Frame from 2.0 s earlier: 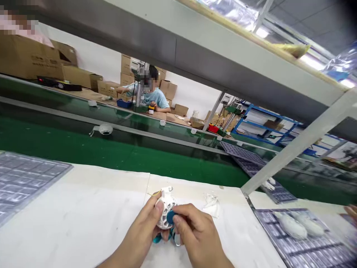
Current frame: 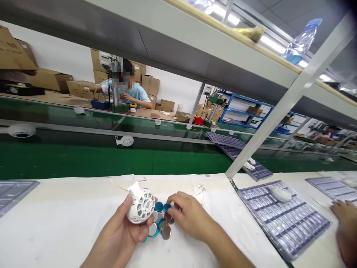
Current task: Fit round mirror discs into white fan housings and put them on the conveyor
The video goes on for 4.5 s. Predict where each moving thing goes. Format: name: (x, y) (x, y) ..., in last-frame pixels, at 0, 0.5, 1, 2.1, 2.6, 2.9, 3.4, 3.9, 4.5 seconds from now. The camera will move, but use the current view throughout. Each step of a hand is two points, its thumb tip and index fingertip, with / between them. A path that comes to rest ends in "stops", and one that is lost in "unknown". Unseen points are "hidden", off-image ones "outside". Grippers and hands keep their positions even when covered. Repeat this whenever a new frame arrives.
white fan housing: (141, 206) (141, 210) (149, 216) (154, 228) (140, 170) (133, 141) stops
white fan housing: (281, 194) (281, 194) (281, 194) (281, 194) (281, 194) (277, 191) (156, 208) (140, 206) (151, 216)
round blue mirror disc: hidden (166, 216) (160, 225) (154, 234) (139, 172) (136, 158) hidden hidden hidden
round blue mirror disc: hidden hidden hidden hidden hidden hidden hidden (166, 207) (157, 222)
left hand: (137, 196)/(148, 193) (139, 195)/(146, 212) (147, 204)/(156, 211) unknown
right hand: (172, 209)/(167, 206) (166, 221)/(168, 219) (164, 226)/(162, 226) (161, 237)/(154, 204) (256, 201)/(254, 199) (273, 187)/(279, 185) (153, 218)/(166, 181) (173, 219)/(168, 224) (164, 223)/(156, 226)

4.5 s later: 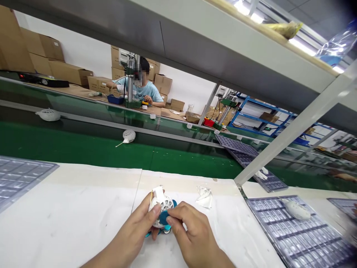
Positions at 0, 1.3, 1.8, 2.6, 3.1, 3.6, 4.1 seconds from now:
white fan housing: (162, 211) (162, 222) (121, 177) (68, 120) stops
white fan housing: (297, 211) (297, 211) (299, 205) (156, 199) (147, 198) (159, 209) (158, 213)
round blue mirror disc: hidden hidden hidden hidden (172, 206) (163, 221) (167, 219)
left hand: (161, 203)/(166, 196) (163, 209)/(168, 203) unknown
right hand: (170, 220)/(163, 222) (164, 233)/(159, 194) (287, 199)/(301, 198) (165, 206)/(172, 180) (174, 208)/(178, 210) (168, 222)/(162, 222) (170, 218)/(166, 220)

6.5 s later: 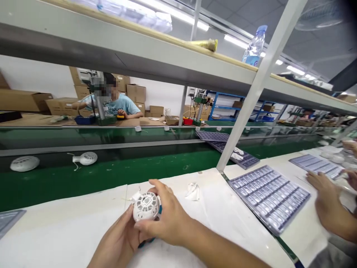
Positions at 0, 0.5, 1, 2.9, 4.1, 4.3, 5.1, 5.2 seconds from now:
white fan housing: (146, 207) (129, 205) (131, 211) (81, 157) stops
white fan housing: hidden hidden hidden (264, 172) (138, 212) (142, 215) stops
round blue mirror disc: hidden (166, 211) (153, 221) (124, 166) (124, 166) hidden hidden hidden
left hand: (139, 203)/(151, 201) (128, 198)/(138, 209) (140, 205)/(147, 207) (129, 195)/(135, 191) (133, 202)/(142, 197) (139, 204)/(146, 198) (142, 217)/(140, 201) (143, 217)/(140, 201)
right hand: (140, 232)/(152, 182) (165, 214)/(165, 210) (150, 218)/(151, 219) (257, 169)/(266, 166) (157, 214)/(160, 213) (154, 219)/(155, 220) (158, 205)/(160, 211) (157, 206)/(160, 211)

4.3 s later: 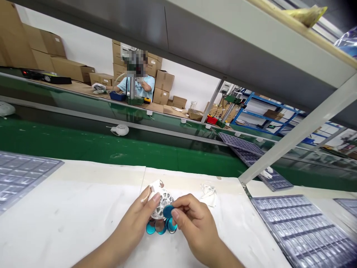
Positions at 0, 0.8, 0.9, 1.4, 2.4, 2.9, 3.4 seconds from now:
white fan housing: (161, 203) (160, 203) (160, 203) (160, 205) (159, 208) (163, 220) (163, 225)
round blue mirror disc: (168, 211) (175, 205) (174, 206) (173, 208) (168, 214) (166, 233) (169, 234)
left hand: (162, 191)/(165, 186) (164, 207)/(160, 188) (166, 208)/(160, 188) (171, 212)/(157, 193) (173, 219)/(156, 192) (165, 232)/(168, 205) (168, 227)/(161, 199)
right hand: (173, 212)/(173, 213) (181, 201)/(180, 206) (180, 200)/(179, 206) (179, 203)/(179, 210) (173, 210)/(175, 214) (173, 238)/(166, 196) (166, 253)/(161, 200)

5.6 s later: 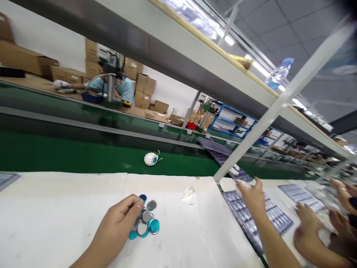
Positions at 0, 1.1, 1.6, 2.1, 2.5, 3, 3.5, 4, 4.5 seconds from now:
white fan housing: (245, 186) (137, 202) (142, 208) (143, 210) (146, 223) (139, 210) (128, 152) stops
white fan housing: hidden hidden hidden hidden (246, 195) (246, 195) (256, 193) (146, 198) (138, 196)
round blue mirror disc: hidden (159, 206) (146, 213) (148, 214) (147, 231) (137, 208) (130, 147) stops
left hand: (146, 200)/(141, 217) (132, 191)/(142, 196) (139, 197)/(145, 204) (148, 208)/(148, 198) (147, 218)/(150, 200) (138, 196)/(146, 202) (132, 188)/(136, 185) (139, 193)/(151, 192) (132, 188)/(139, 202)
right hand: (236, 179)/(249, 175) (162, 204)/(159, 199) (153, 213)/(143, 209) (149, 209)/(153, 192) (148, 225)/(147, 198) (150, 210)/(149, 190) (255, 190)/(261, 189) (149, 211)/(159, 180) (158, 203)/(155, 206)

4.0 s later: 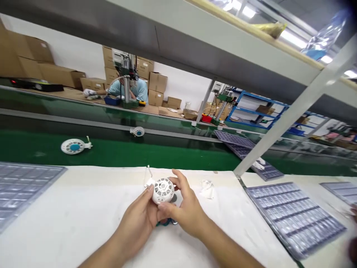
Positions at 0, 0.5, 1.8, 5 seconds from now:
white fan housing: (163, 191) (155, 188) (165, 199) (171, 211)
round blue mirror disc: (174, 198) hidden (170, 207) (178, 225)
left hand: (157, 185)/(168, 185) (150, 181)/(158, 194) (169, 200)/(168, 194) (178, 222)/(175, 206)
right hand: (168, 202)/(175, 173) (176, 195)/(173, 198) (169, 206)/(174, 196) (184, 218)/(169, 193)

